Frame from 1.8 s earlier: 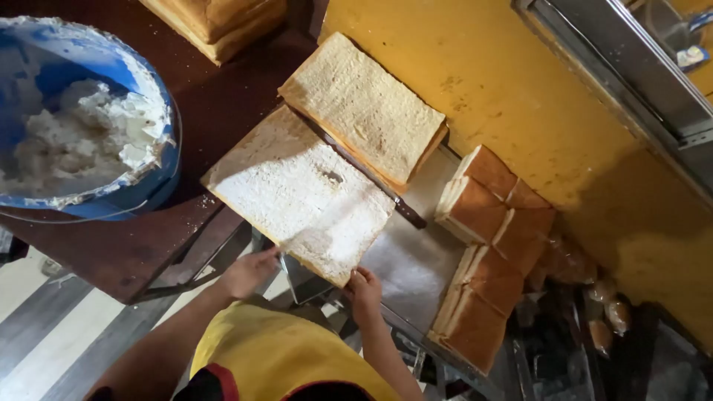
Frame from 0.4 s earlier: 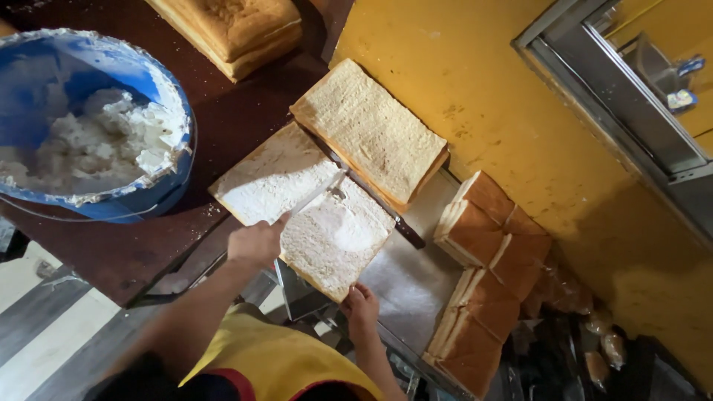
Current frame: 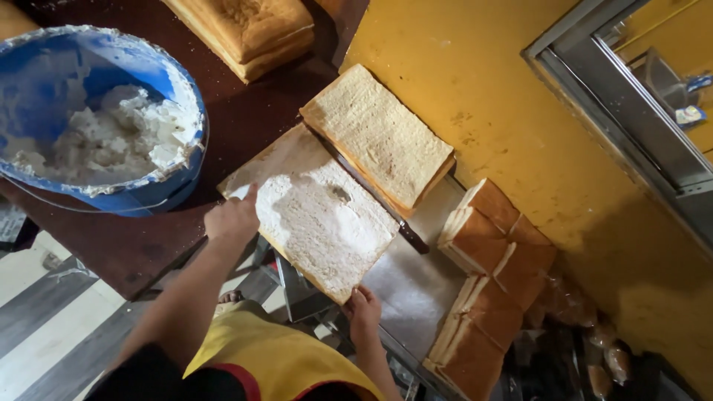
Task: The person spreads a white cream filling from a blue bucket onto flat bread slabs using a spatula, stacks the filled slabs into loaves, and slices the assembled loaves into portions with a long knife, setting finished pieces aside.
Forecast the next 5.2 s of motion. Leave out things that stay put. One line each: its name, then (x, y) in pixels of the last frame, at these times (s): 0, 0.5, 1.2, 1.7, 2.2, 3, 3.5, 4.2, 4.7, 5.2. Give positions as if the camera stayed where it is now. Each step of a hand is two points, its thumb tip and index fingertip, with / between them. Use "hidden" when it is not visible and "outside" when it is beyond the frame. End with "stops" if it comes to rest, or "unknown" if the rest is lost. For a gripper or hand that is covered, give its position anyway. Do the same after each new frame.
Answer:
long metal spatula with black handle: (263, 178) (203, 120) (105, 219) outside (159, 196) (286, 215) (270, 217) (310, 257) (287, 164) (309, 207)
left hand: (249, 206)/(253, 186) (174, 217)/(173, 186) (32, 283)/(56, 258) outside (176, 280)/(169, 274) (260, 254)/(263, 247) (239, 253)/(243, 240) (271, 280)/(277, 273) (264, 190)/(266, 180) (274, 215)/(279, 209)

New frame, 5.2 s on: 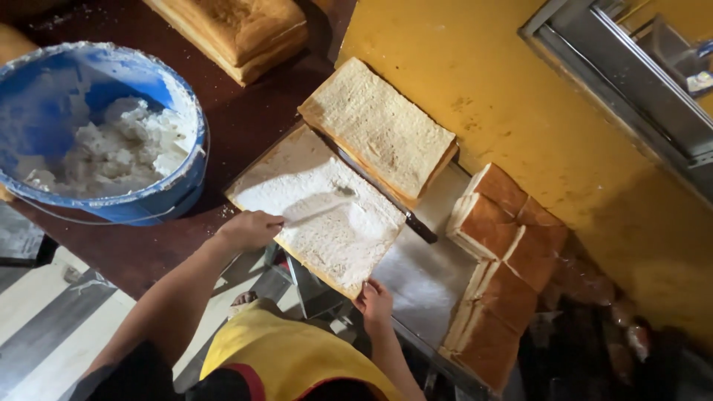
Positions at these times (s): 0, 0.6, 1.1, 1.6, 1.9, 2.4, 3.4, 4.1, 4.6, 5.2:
long metal spatula with black handle: (312, 214) (272, 169) (266, 164) (249, 192) (226, 210) (218, 246) hidden hidden hidden hidden
top bread slab: (379, 128) (379, 128) (379, 128) (379, 128) (379, 128) (379, 128) (379, 128) (381, 124) (384, 144) (433, 141)
left hand: (278, 226)/(283, 219) (251, 201)/(257, 189) (248, 197)/(240, 204) (232, 226)/(232, 216) (209, 262)/(206, 242) (210, 289)/(203, 271) unknown
right hand: (366, 282)/(362, 276) (365, 283)/(361, 277) (363, 284)/(359, 279) (362, 284)/(359, 279) (363, 284)/(360, 280) (366, 287)/(362, 282) (370, 295)/(368, 289) (431, 215)/(433, 211) (455, 182)/(454, 181) (505, 198)/(516, 189)

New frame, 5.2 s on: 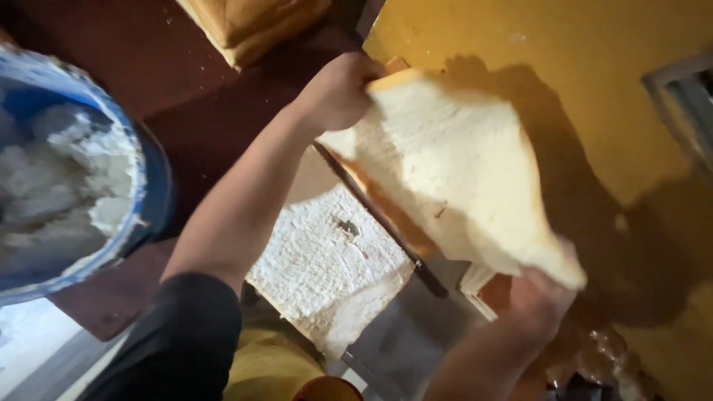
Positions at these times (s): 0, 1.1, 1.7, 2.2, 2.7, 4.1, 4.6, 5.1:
bottom bread slab: (325, 256) (325, 256) (325, 256) hidden hidden (364, 192) (377, 195) hidden
top bread slab: (451, 173) (324, 234) (325, 233) (323, 232) (323, 237) (394, 143) (403, 141) (408, 150)
left hand: (374, 110)/(380, 95) (238, 220)/(230, 205) (234, 219)/(226, 203) (237, 217)/(227, 198) (263, 196)/(238, 203) (339, 108)/(326, 105) (332, 115)/(320, 107) (336, 140)/(323, 137)
right hand: (530, 258)/(544, 248) (364, 333)/(369, 322) (365, 351)/(371, 337) (370, 323)/(378, 316) (376, 287)/(394, 286) (454, 210)/(459, 206) (455, 228)/(466, 224) (421, 241)/(456, 230)

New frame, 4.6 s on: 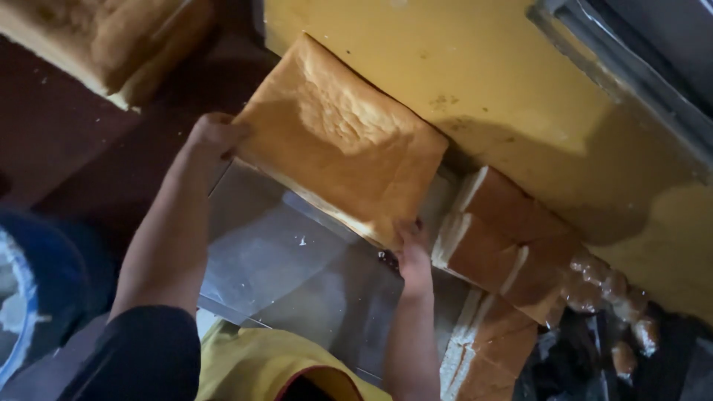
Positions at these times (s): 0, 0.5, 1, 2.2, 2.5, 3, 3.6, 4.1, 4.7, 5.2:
top bread slab: (340, 139) (343, 150) (312, 165) stops
top bread slab: hidden hidden outside outside outside outside outside outside (221, 285) (236, 286)
bottom bread slab: hidden hidden hidden hidden hidden hidden outside outside (205, 334) (214, 340)
left hand: (251, 130)/(240, 122) (262, 155)/(250, 153) (229, 286)/(234, 283) outside outside outside outside outside (112, 323)/(103, 306) (127, 296)/(114, 279)
right hand: (400, 222)/(413, 214) (368, 242)/(399, 226) (357, 248)/(373, 233) outside outside outside outside outside (293, 336)/(310, 321) (296, 350)/(312, 336)

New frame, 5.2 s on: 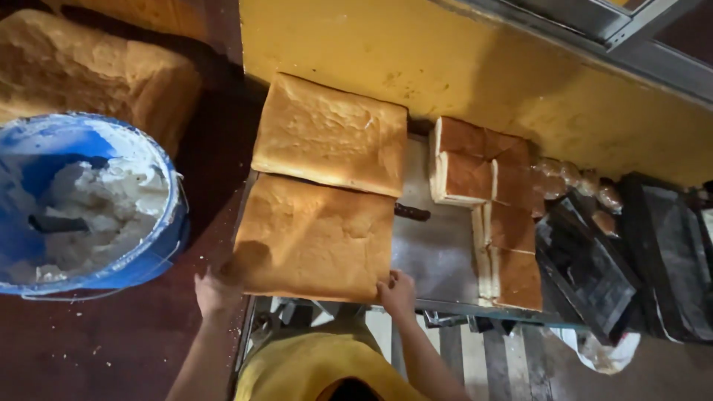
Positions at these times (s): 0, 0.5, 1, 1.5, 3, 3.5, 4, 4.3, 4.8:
long metal spatula with black handle: (65, 224) (65, 224) (65, 224) (65, 224) outside (6, 298) (42, 247) (189, 241) (194, 350)
top bread slab: (315, 238) (315, 248) (332, 129) (326, 152) stops
bottom bread slab: (312, 296) (292, 266) stops
left hand: (240, 269)/(225, 263) (264, 260)/(236, 254) (239, 138)/(250, 130) (283, 269)/(272, 237) outside outside (22, 316)/(29, 332) (171, 349)/(156, 322) outside
right hand: (378, 284)/(386, 270) (374, 285)/(383, 276) (442, 176)/(417, 165) (340, 268)/(363, 245) unknown

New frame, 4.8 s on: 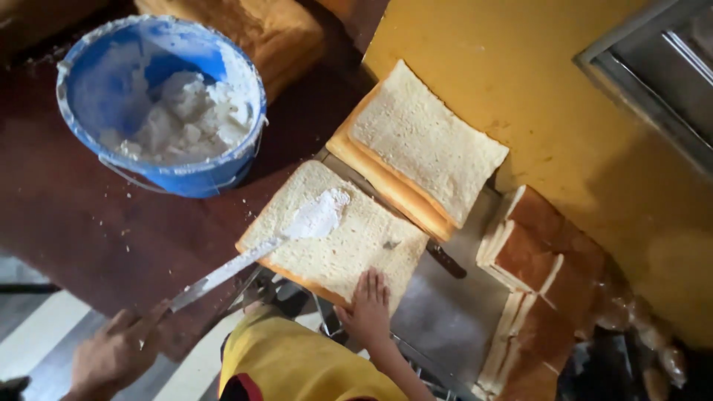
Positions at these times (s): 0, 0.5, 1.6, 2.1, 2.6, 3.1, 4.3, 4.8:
long metal spatula with black handle: (217, 276) (287, 278) (285, 244) (314, 234) (347, 272) (389, 313) (284, 227) (230, 237)
left hand: (167, 333)/(172, 308) (236, 353)/(246, 326) (242, 290)/(247, 270) (286, 268)/(287, 260) (311, 305)/(313, 299) (342, 326)/(352, 315) (243, 279)/(236, 255) (197, 300)/(190, 286)
right hand: (337, 306)/(365, 272) (333, 297)/(363, 262) (330, 288)/(364, 263) (381, 322)/(381, 322) (378, 315)/(365, 311) (404, 320)/(373, 307) (366, 319)/(369, 314) (368, 321)/(374, 316)

